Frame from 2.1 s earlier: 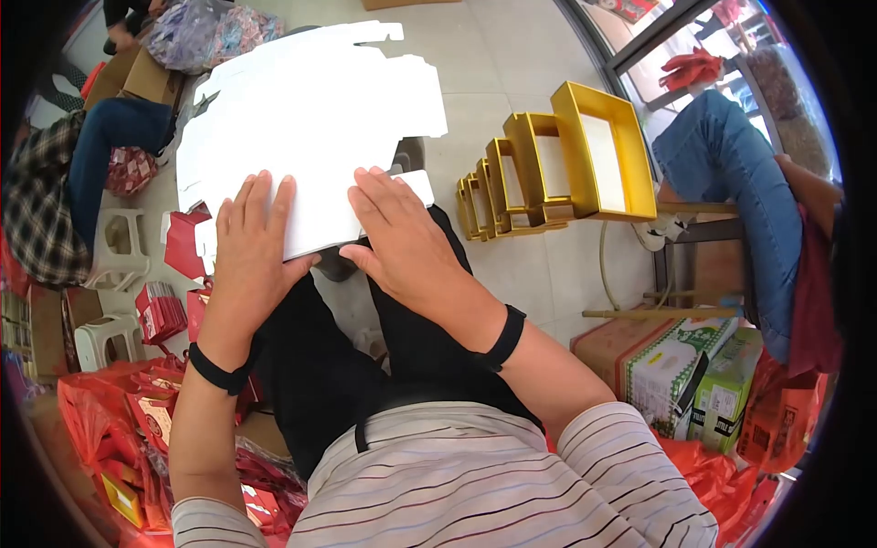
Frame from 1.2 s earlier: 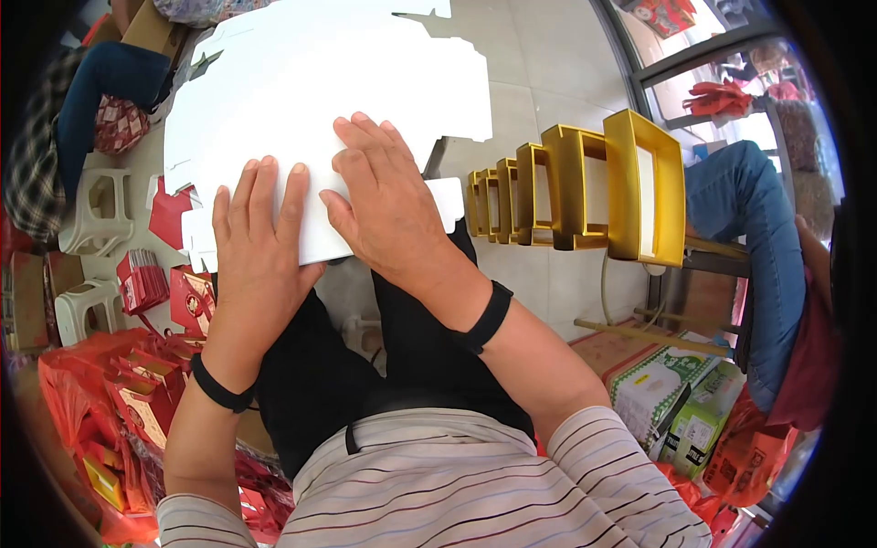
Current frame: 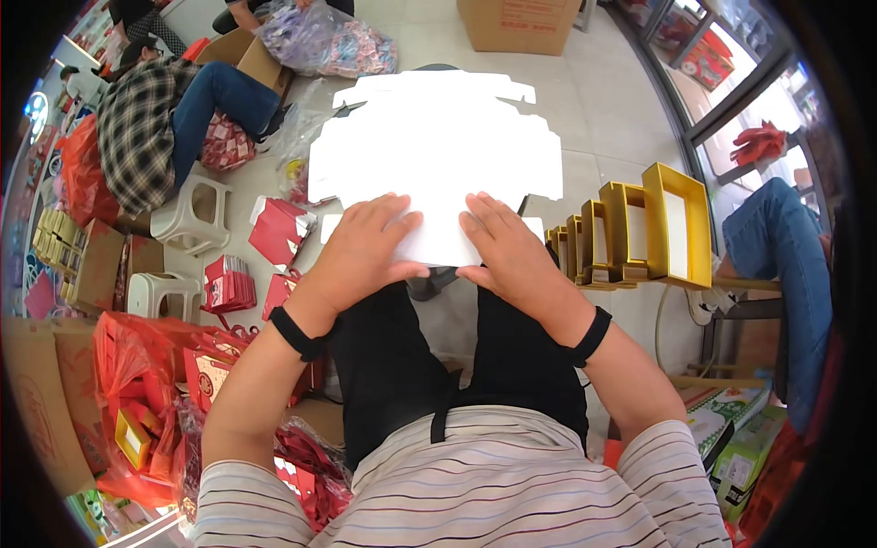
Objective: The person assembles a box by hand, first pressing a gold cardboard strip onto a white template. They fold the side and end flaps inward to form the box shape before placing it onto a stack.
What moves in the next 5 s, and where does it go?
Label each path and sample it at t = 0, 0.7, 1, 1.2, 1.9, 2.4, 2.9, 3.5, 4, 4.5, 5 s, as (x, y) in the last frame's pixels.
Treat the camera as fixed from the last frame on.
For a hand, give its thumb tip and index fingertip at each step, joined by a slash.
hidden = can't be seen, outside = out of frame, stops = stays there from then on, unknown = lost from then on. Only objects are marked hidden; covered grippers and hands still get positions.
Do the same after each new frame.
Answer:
white and gold cardboard box template: (434, 162) (436, 159) (428, 154) (424, 150) (423, 144) (421, 144) (424, 143) (421, 149) (417, 143) (422, 141) (427, 144)
left hand: (415, 272)/(414, 213) (402, 255)/(414, 219) (397, 227)/(393, 219) (400, 208)/(383, 204) (398, 193)/(379, 193) (399, 196)/(383, 190) (396, 197)/(380, 187) (408, 217)/(405, 190) (399, 203)/(405, 189) (398, 187)/(391, 173) (422, 211)/(418, 179)
right hand: (465, 273)/(466, 218) (484, 244)/(475, 220) (476, 212)/(477, 207) (467, 190)/(473, 184) (460, 177)/(467, 174) (458, 179)/(466, 177) (458, 180)/(466, 175) (459, 186)/(462, 161) (469, 197)/(465, 192) (457, 172)/(462, 169) (432, 231)/(432, 190)

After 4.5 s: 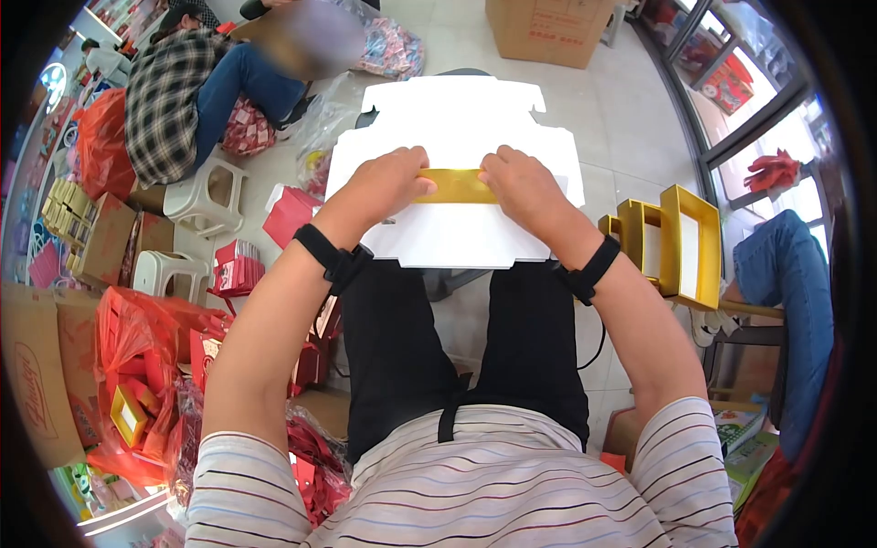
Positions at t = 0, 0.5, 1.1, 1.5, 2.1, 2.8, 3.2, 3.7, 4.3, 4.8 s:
white and gold cardboard box template: (454, 142) (459, 146) (455, 146) (455, 146) (463, 140) (460, 131) (464, 153) (466, 158) (462, 136) (456, 133)
left hand: (427, 186)/(420, 171) (449, 212)/(446, 180) (460, 236)/(449, 192) (426, 234)/(421, 196) (448, 192)/(474, 175) (434, 179)/(453, 147) (400, 178)/(437, 154) (417, 223)/(434, 201) (439, 193)/(424, 194) (438, 181)/(417, 186)
right hand: (485, 176)/(491, 173) (458, 232)/(461, 192) (477, 236)/(482, 196) (501, 230)/(500, 195) (584, 200)/(568, 162) (573, 201)/(567, 165) (550, 221)/(544, 210) (503, 237)/(499, 215) (492, 189)/(503, 190) (486, 173)/(503, 178)

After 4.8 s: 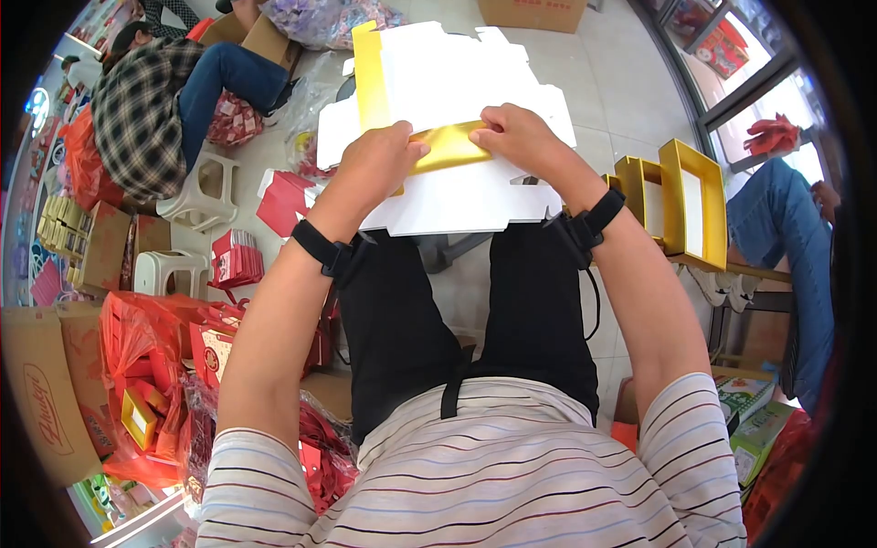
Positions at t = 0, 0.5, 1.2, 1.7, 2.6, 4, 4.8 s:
left hand: (422, 145)/(402, 153) (426, 153)/(405, 161) (425, 160)/(401, 159) (425, 175)/(418, 167) (415, 160)/(419, 153) (433, 197)/(429, 162) (454, 212)/(441, 164)
right hand: (472, 134)/(492, 138) (474, 142)/(492, 144) (473, 146)/(486, 143) (474, 142)/(477, 121) (484, 145)/(480, 142) (462, 210)/(458, 168) (482, 211)/(483, 165)

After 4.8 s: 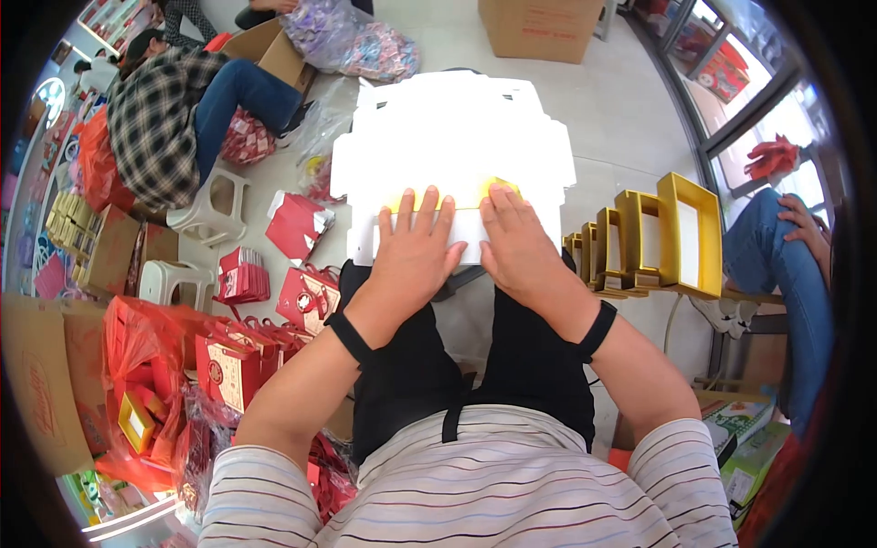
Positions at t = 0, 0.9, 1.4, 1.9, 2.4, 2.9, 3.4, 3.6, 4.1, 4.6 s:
white and gold cardboard box template: (447, 148) (453, 147) (452, 166) (448, 163) (445, 149) (446, 148) (444, 143) (443, 130) stops
left hand: (458, 245)/(447, 199) (417, 188)/(435, 183) (378, 164)/(396, 153) (427, 275)/(418, 222) (433, 200)/(417, 200) (420, 194)/(403, 196) (423, 192)/(403, 193) (422, 173)/(405, 176) (432, 181)/(413, 181) (434, 182)/(415, 183)
right hand: (484, 245)/(486, 201) (567, 203)/(552, 161) (515, 230)/(497, 203) (498, 238)/(491, 217) (495, 193)/(499, 189) (486, 185)/(497, 181) (484, 185)/(497, 183) (482, 162)/(491, 159) (485, 167)/(493, 164) (485, 173)/(484, 153)

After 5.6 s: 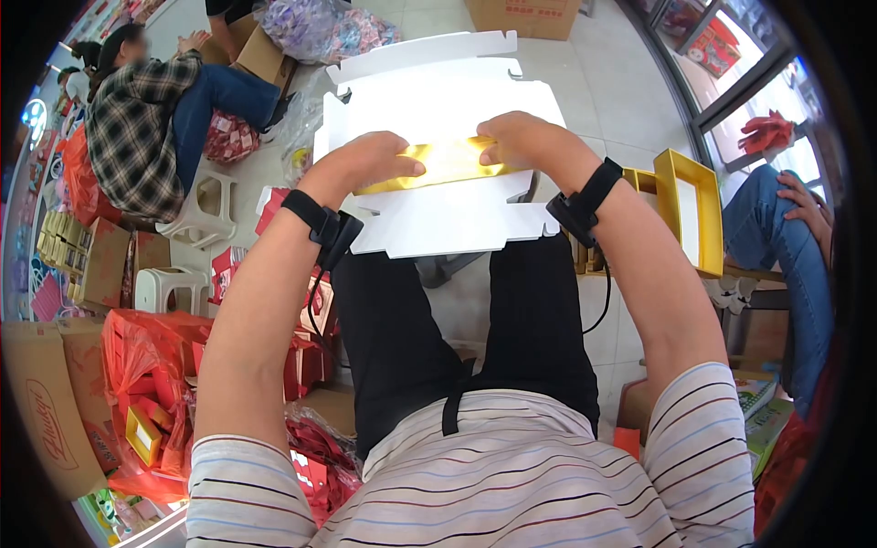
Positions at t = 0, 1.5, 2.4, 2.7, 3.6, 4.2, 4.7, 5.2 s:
white and gold cardboard box template: (438, 110) (432, 118) (433, 124) (432, 123) (442, 126) (433, 129) (432, 116) (452, 140)
left hand: (422, 170)/(395, 166) (395, 194)/(391, 180) (406, 184)/(398, 176) (403, 172)/(388, 154) (437, 214)/(435, 180) (419, 224)/(410, 186) (430, 174)/(438, 158) (374, 146)/(385, 145)
right hand: (483, 162)/(481, 140) (488, 170)/(484, 166) (482, 165)/(489, 165) (480, 150)/(483, 140) (483, 211)/(474, 174) (504, 206)/(493, 170) (556, 174)/(542, 136) (510, 246)/(491, 225)

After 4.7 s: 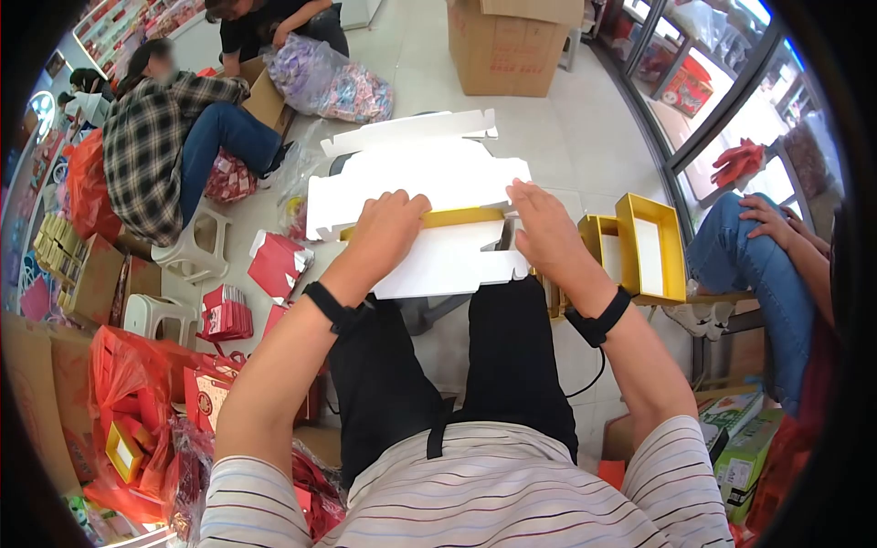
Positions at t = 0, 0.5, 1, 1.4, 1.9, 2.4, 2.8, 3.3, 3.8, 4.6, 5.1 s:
white and gold cardboard box template: (418, 174) (434, 195) (410, 196) (416, 188) (417, 176) (426, 169) (426, 169) (429, 167) (429, 166) (428, 164) (421, 176)
left hand: (415, 225)/(421, 210) (368, 198)/(377, 197) (385, 283)/(390, 262) (400, 262)/(398, 253) (401, 231)/(382, 243) (405, 218)/(384, 226) (405, 217)/(385, 226) (407, 214)/(385, 219) (412, 226)/(407, 214) (403, 226)/(411, 217) (411, 232)/(411, 223)
right hand: (524, 223)/(511, 190) (483, 286)/(465, 268) (451, 297)/(444, 277) (453, 260)/(449, 245) (444, 225)/(457, 218) (443, 211)/(455, 210) (444, 213)/(454, 208) (446, 211)/(455, 207) (447, 212)/(456, 207) (456, 226)/(454, 218) (471, 225)/(464, 217)

